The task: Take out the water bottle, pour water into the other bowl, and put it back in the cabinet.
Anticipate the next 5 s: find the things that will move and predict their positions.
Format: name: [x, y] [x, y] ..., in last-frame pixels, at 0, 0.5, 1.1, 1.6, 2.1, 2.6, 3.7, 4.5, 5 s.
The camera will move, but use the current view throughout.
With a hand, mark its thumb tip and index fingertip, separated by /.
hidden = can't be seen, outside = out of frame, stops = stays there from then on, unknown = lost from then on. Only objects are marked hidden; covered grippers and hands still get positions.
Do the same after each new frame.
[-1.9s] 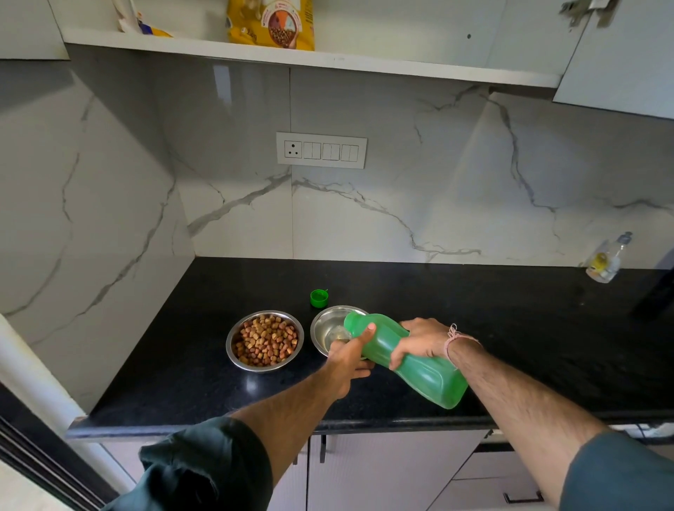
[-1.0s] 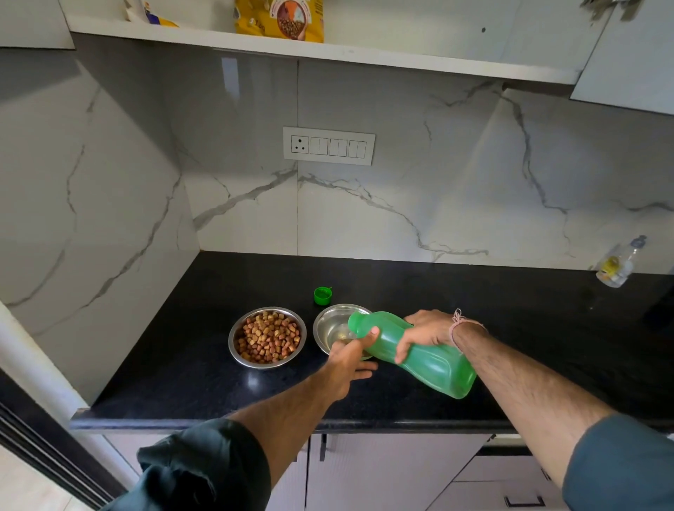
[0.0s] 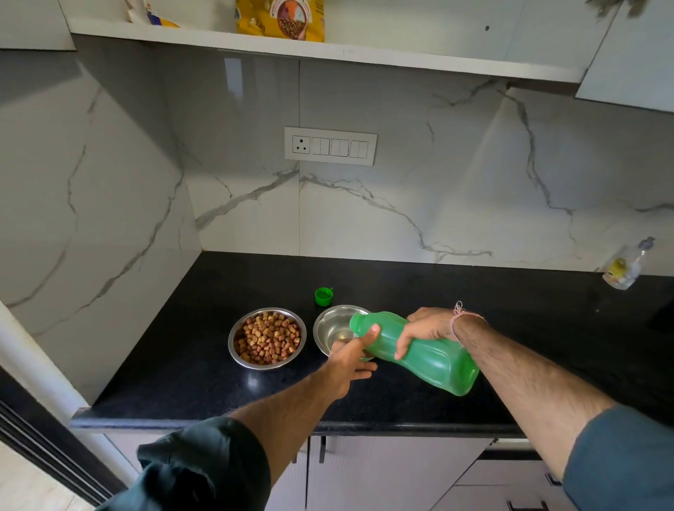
green plastic water bottle: [416, 351] [413, 352] [402, 281] [369, 264] [361, 271] [360, 264] [343, 270] stops
green bottle cap: [324, 296] [324, 296] [324, 296] [328, 295] [332, 293] [329, 292] [353, 229] stops
left hand: [378, 327]/[369, 339] [388, 328]/[372, 328] [402, 276]/[377, 265] [371, 250]/[354, 248] [335, 285]/[320, 270] [331, 297]/[321, 283] [362, 237]/[356, 219] [361, 233]/[358, 216] [360, 232]/[349, 222]
right hand: [398, 362]/[406, 346] [402, 368]/[411, 340] [397, 308]/[410, 276] [363, 286]/[374, 261] [353, 290]/[364, 267] [347, 267]/[365, 244] [333, 258]/[348, 243] stops

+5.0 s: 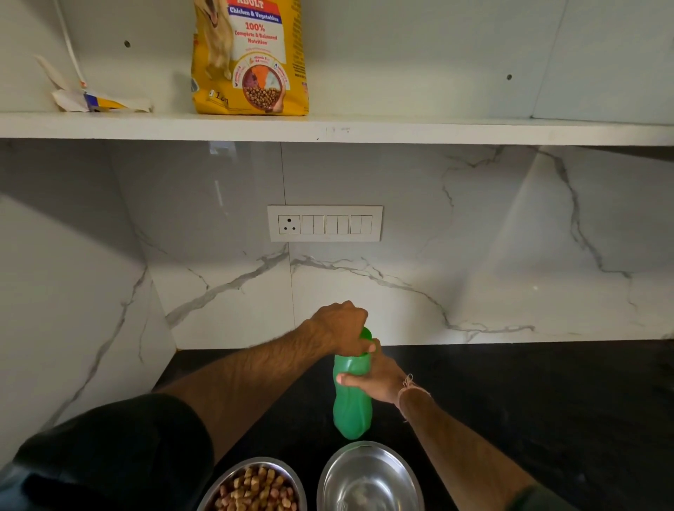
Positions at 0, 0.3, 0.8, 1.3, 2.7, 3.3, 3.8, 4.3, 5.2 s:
green plastic water bottle: [353, 389] [352, 389] [353, 387] [353, 388] [358, 392] [369, 360] [397, 217] outside [376, 13]
green bottle cap: [364, 335] [364, 339] [363, 335] [364, 341] [362, 344] [361, 283] outside outside outside
left hand: [374, 345]/[356, 326] [362, 355]/[372, 322] [371, 350]/[357, 325] [362, 351]/[367, 333] [360, 363]/[358, 327] [370, 287]/[349, 251] [387, 302]/[340, 236] [424, 65]/[354, 9] [382, 96]/[359, 69]
right hand: [336, 379]/[352, 354] [337, 379]/[354, 348] [337, 379]/[354, 349] [336, 380]/[351, 352] [336, 386]/[350, 354] [341, 381]/[364, 331] [352, 247]/[392, 199] outside/[402, 7] [352, 60]/[386, 69]

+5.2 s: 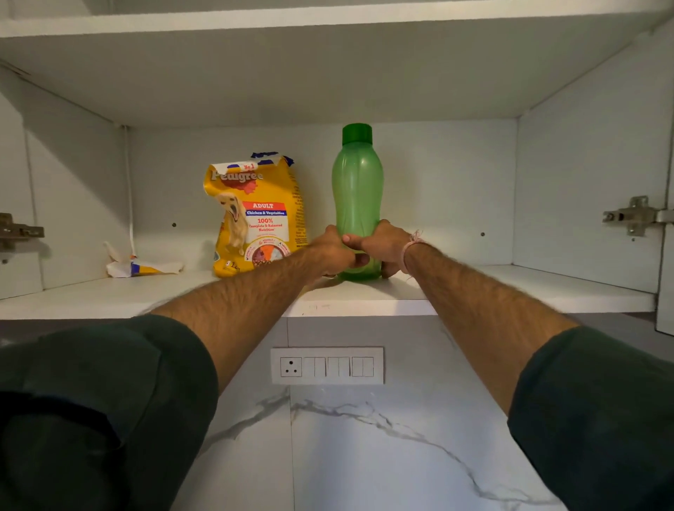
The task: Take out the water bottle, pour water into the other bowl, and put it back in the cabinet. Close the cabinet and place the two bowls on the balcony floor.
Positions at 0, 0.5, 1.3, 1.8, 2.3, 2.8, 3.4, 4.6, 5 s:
cabinet door with instruction sheet: [667, 263] [667, 263] [667, 263] [667, 263] outside outside [522, 104] [503, 134] [496, 169]
left hand: [367, 261]/[348, 239] [367, 259]/[336, 243] [515, 396]/[468, 368] unknown
right hand: [339, 239]/[370, 239] [344, 236]/[366, 251] [534, 286]/[563, 256] unknown

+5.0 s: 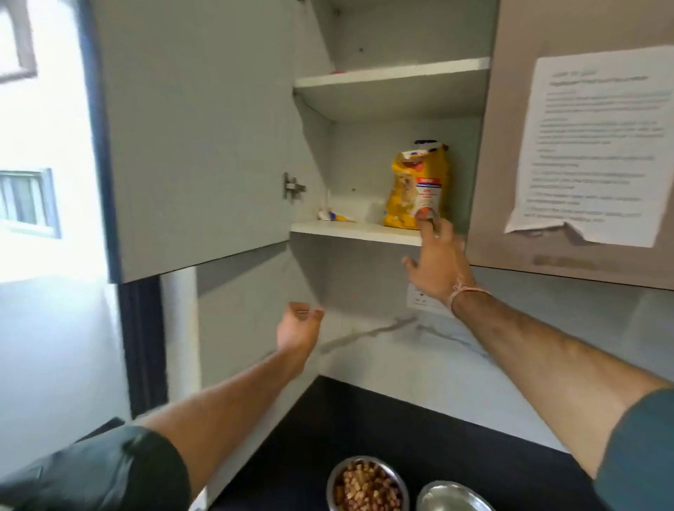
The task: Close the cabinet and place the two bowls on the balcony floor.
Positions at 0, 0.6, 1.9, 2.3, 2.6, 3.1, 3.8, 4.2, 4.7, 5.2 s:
steel bowl of kibble: [368, 488] [368, 488] [368, 488] [368, 488] [368, 488] [368, 488] [368, 488] [368, 488] [366, 496] [352, 506]
steel water bowl: [454, 500] [454, 500] [454, 500] [454, 500] [454, 500] [454, 500] [454, 500] [454, 500] outside outside
cabinet door with WS 19 label: [192, 129] [213, 69] [375, 148] [369, 161] [366, 168] [368, 184] [365, 241] stops
left hand: [318, 309]/[308, 312] [163, 297]/[134, 256] [433, 282]/[428, 253] [435, 277]/[435, 252] [440, 279]/[434, 252] [428, 292]/[427, 260] [371, 422]/[355, 402] [346, 499]/[325, 493] outside/[341, 509] outside
right hand: [404, 259]/[420, 224] [152, 240]/[140, 171] [458, 240]/[470, 194] [466, 237]/[478, 193] [463, 239]/[475, 194] [463, 262]/[471, 219] [470, 417]/[481, 385] outside outside outside

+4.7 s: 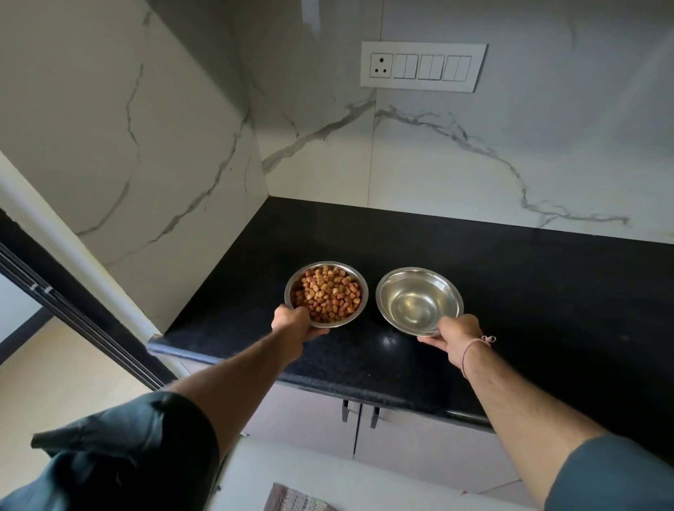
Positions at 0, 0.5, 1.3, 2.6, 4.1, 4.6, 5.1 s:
steel bowl of kibble: [326, 294] [313, 305] [124, 398] outside outside outside outside
steel water bowl: [419, 301] [415, 310] [292, 342] outside outside outside outside
left hand: [306, 315]/[301, 309] [290, 324]/[284, 319] [73, 459]/[91, 431] outside outside outside outside
right hand: [441, 334]/[439, 322] [439, 341]/[437, 327] [335, 374]/[325, 355] outside outside outside outside

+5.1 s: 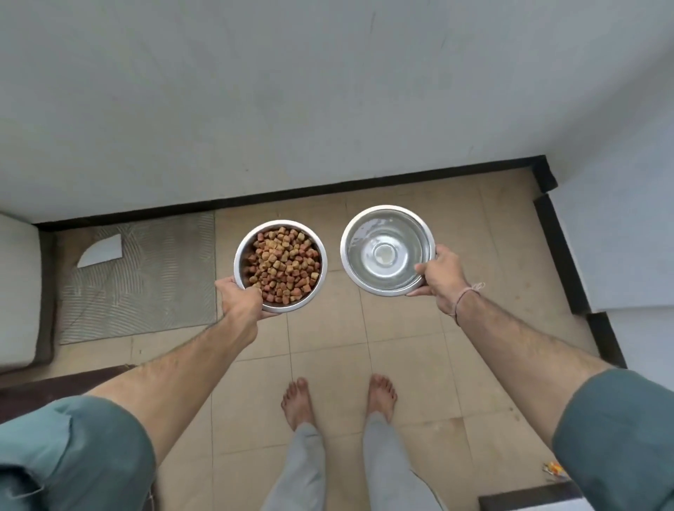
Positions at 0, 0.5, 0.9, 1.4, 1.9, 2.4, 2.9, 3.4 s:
steel bowl of kibble: [280, 266] [299, 289] [302, 298] [307, 308] stops
steel water bowl: [388, 250] [379, 278] [368, 288] [364, 293] [361, 296] stops
left hand: [254, 299]/[243, 282] [279, 310]/[269, 301] [284, 313]/[276, 306] [293, 346]/[289, 346] [296, 322]/[291, 318] [297, 325]/[290, 321] [300, 324]/[291, 322] [299, 314]/[282, 313]
right hand: [419, 271]/[417, 254] [403, 293]/[402, 281] [389, 301]/[388, 291] [380, 304]/[381, 295] [376, 305]/[378, 297] [376, 308]/[377, 300] [374, 307]/[376, 301] [370, 303]/[383, 298]

